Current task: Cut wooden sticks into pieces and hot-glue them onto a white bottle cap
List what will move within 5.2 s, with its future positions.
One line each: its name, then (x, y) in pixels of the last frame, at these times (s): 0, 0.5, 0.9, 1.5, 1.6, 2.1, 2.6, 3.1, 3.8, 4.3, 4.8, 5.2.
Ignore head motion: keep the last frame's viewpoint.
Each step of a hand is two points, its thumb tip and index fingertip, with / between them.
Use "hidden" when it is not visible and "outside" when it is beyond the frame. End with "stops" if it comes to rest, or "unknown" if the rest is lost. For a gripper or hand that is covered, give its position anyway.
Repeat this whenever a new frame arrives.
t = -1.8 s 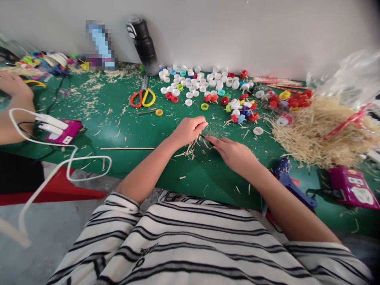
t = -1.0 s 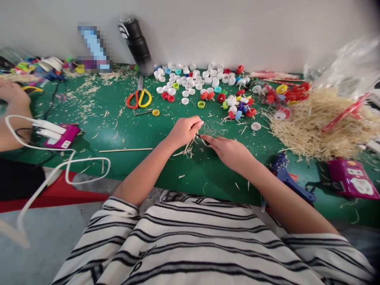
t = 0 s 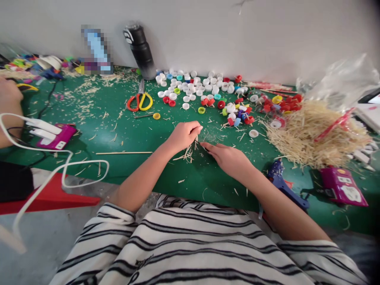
black craft knife: (205, 148) (208, 151) (211, 152) (214, 152) (214, 152) (214, 152) (217, 149) (215, 149) stops
right hand: (211, 152)/(202, 143) (218, 156)/(207, 148) (220, 156)/(208, 148) (220, 154)/(207, 146) (220, 154)/(207, 146) (220, 155)/(208, 147) (221, 152)/(211, 143) (219, 151)/(209, 142) stops

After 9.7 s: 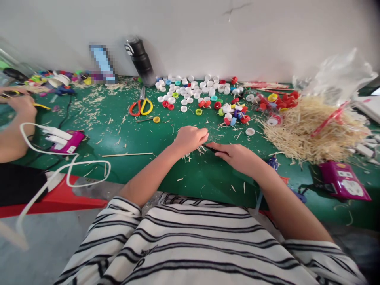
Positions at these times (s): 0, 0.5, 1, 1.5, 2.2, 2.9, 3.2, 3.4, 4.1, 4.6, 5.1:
black craft knife: (214, 150) (214, 151) (222, 154) (216, 151) (212, 149) (209, 150) (216, 152) (218, 153) (215, 150) (211, 146) (211, 147)

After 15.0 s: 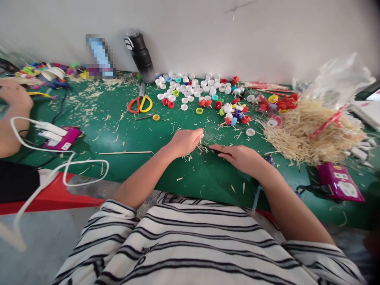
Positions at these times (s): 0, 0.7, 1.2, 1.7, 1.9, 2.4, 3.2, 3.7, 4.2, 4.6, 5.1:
black craft knife: (216, 151) (215, 150) (213, 148) (214, 149) (218, 151) (217, 150) (213, 149) (210, 147) stops
right hand: (221, 154)/(210, 146) (219, 151)/(209, 144) (216, 151)/(207, 142) (220, 152)/(210, 144) (222, 153)/(212, 145) (222, 152)/(211, 145) (218, 151)/(208, 144) (213, 149)/(205, 140) (212, 148)/(204, 139) (213, 149)/(204, 140) (215, 150)/(205, 140)

